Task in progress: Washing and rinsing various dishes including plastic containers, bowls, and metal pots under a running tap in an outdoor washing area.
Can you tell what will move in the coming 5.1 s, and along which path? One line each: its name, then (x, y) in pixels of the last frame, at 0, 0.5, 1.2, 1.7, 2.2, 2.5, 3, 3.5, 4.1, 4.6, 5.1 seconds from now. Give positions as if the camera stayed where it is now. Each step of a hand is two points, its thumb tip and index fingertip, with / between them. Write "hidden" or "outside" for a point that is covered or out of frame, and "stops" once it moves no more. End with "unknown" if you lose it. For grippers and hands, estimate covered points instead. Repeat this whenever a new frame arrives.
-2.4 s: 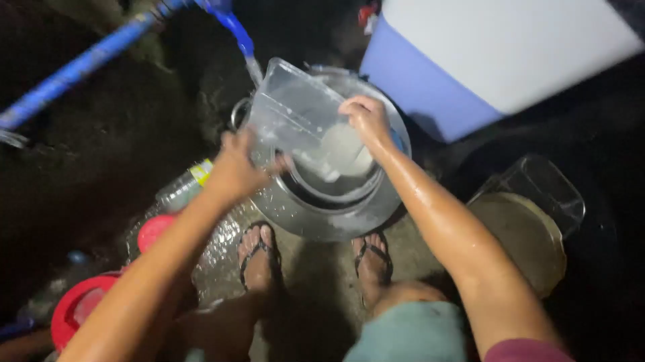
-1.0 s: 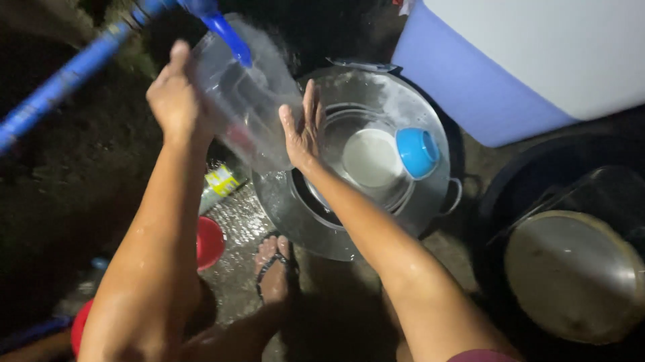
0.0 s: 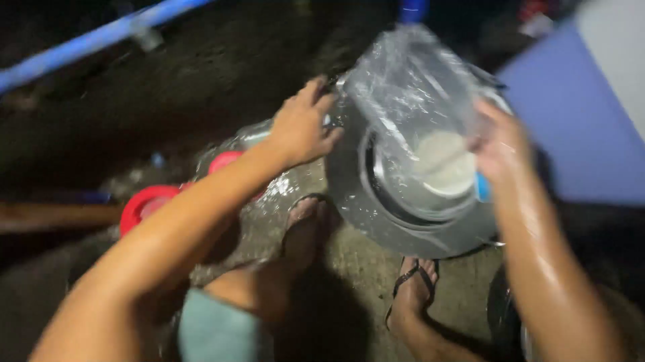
clear rectangular plastic container: (418, 106) (457, 171) (383, 201) (330, 181) (332, 196) (328, 203) (335, 179) (293, 179) (309, 175) (321, 188) (338, 147)
yellow-green sponge: hidden hidden (134, 264) (264, 154) (248, 147) (281, 146) (334, 255) (348, 262) (298, 193) (255, 142) (348, 240)
left hand: (339, 134)/(334, 100) (114, 281)/(106, 283) (145, 260)/(147, 250) (260, 167)/(268, 168) (244, 157)/(250, 150) (277, 154)/(280, 158) (326, 272)/(323, 268) (345, 280)/(338, 273) (328, 270)/(321, 272) (254, 149)/(237, 131) (328, 258)/(340, 242)
right hand: (476, 100)/(478, 99) (472, 152)/(478, 161) (467, 184)/(446, 193) (419, 184)/(411, 219) (409, 186)/(402, 219) (400, 187)/(380, 223) (422, 186)/(399, 218) (394, 185)/(382, 205) (409, 163)/(387, 182) (427, 175)/(402, 203) (410, 162)/(385, 173)

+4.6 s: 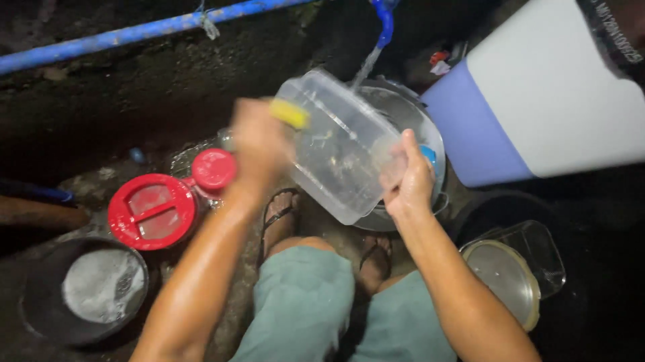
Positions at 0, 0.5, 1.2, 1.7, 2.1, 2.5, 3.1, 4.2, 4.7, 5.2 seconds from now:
clear rectangular plastic container: (338, 146) (335, 127) (354, 126) (361, 98) (383, 98) (378, 92) (350, 99) (346, 93) (373, 73) (332, 85)
yellow-green sponge: (289, 114) (362, 176) hidden hidden hidden hidden hidden hidden hidden hidden
left hand: (287, 119)/(278, 104) (350, 189)/(356, 179) (291, 126)/(268, 110) (351, 57)/(348, 65) (348, 59)/(353, 61) (329, 65)/(327, 41) (339, 53)/(333, 75) (334, 85)/(312, 62) (338, 90)/(345, 91) (340, 68)/(324, 60)
right hand: (410, 128)/(393, 151) (388, 135)/(371, 144) (408, 113)/(403, 119) (416, 68)/(412, 68) (343, 70)/(352, 51) (344, 67)/(366, 39) (323, 101)/(351, 69) (397, 82)/(402, 66) (429, 89)/(438, 64) (347, 125)/(352, 130)

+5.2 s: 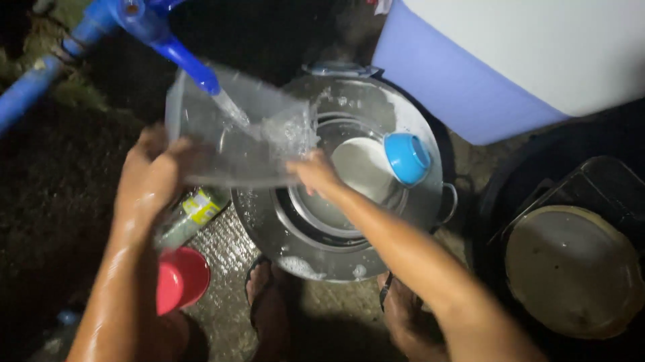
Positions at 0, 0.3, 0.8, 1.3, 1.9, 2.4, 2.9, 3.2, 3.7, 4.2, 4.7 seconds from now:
clear rectangular plastic container: (242, 129) (277, 167) (371, 115) outside outside (626, 245) stops
small pale blue bowl: hidden hidden hidden hidden (385, 161) (259, 135) (243, 141) (235, 137) (259, 127) (246, 131) (232, 137)
small bright blue bowl: (407, 158) (407, 158) (407, 158) (407, 158) (407, 158) (422, 165) stops
left hand: (204, 138)/(187, 127) (224, 211)/(242, 200) (270, 134)/(280, 128) (391, 184)/(364, 170) (369, 164)/(370, 136) (257, 134)/(253, 126) (244, 137)/(225, 124) (262, 143)/(258, 147) (231, 134)/(200, 116) (223, 147)/(223, 128) (220, 153)/(216, 135)
right hand: (288, 167)/(301, 163) (334, 172)/(336, 125) (459, 141)/(393, 124) outside outside (413, 170)/(404, 164) (241, 126)/(250, 137) (258, 121)/(268, 123) (275, 117)/(284, 113) (265, 125)/(272, 124) (245, 119)/(247, 119)

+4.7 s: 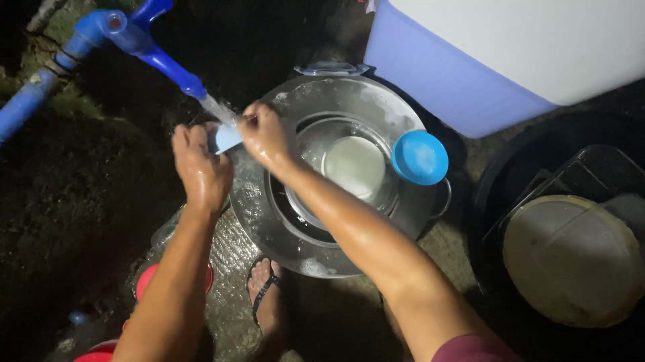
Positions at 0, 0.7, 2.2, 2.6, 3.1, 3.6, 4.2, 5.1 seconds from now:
small pale blue bowl: (230, 137) (248, 121) (245, 128) (252, 124) (260, 134) (246, 152) (272, 120) (603, 280)
left hand: (219, 152)/(214, 135) (227, 126)/(221, 121) (232, 134)/(228, 124) (231, 132)/(219, 120) (222, 142)/(208, 143) (247, 134)/(240, 137) (229, 141)/(238, 139) (399, 181)/(401, 178)
right hand: (242, 119)/(244, 118) (193, 148)/(195, 144) (200, 145)/(206, 145) (208, 142)/(224, 126) (252, 149)/(266, 126) (245, 126)/(248, 127) (295, 126)/(262, 98) (624, 300)/(617, 304)

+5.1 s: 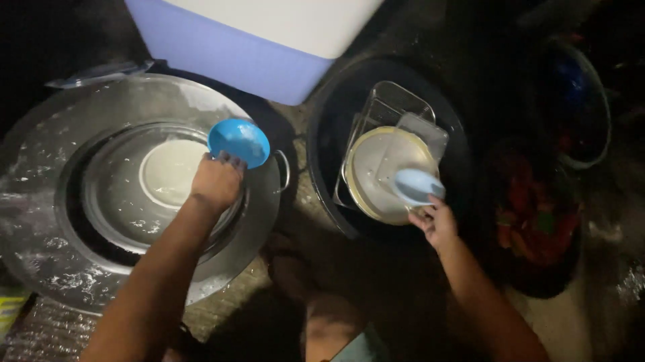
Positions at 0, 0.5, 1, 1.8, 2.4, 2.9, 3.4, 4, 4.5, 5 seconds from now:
small pale blue bowl: (418, 187) (382, 179) stops
small bright blue bowl: (240, 143) (92, 182) outside outside (9, 180) outside outside outside outside outside
left hand: (235, 177)/(238, 172) (108, 176)/(99, 185) outside (5, 197)/outside outside outside outside outside outside outside
right hand: (430, 196)/(429, 200) (260, 178)/(280, 141) outside/(25, 174) outside (27, 186)/(41, 183) outside outside outside outside outside

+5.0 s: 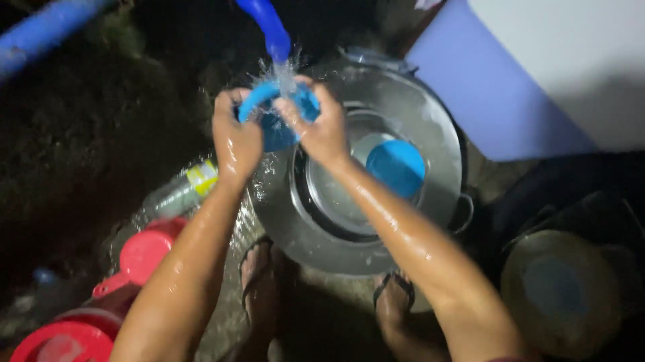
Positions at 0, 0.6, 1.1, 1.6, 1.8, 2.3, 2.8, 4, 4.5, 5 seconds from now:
small bright blue bowl: (278, 115) (284, 116) (289, 120) (301, 113) (297, 91) (282, 138) (287, 128) (581, 188) outside (604, 332)
small bright blue bowl: (395, 169) (395, 169) (395, 169) (395, 169) (395, 169) (395, 169) (395, 169) (429, 171) (390, 156) (315, 117)
left hand: (251, 111)/(252, 100) (313, 139)/(302, 138) (306, 151)/(297, 144) (290, 113)/(283, 108) (270, 108)/(264, 79) (282, 143)/(271, 135) (281, 129)/(270, 112) (371, 174)/(359, 168) (306, 164)/(307, 145) (259, 139)/(275, 129)
right hand: (279, 104)/(291, 87) (317, 95)/(323, 105) (321, 101)/(326, 103) (304, 111)/(315, 99) (289, 113)/(309, 106) (300, 110)/(299, 108) (302, 100)/(295, 95) (541, 183)/(576, 153) outside (507, 214)/(533, 195)

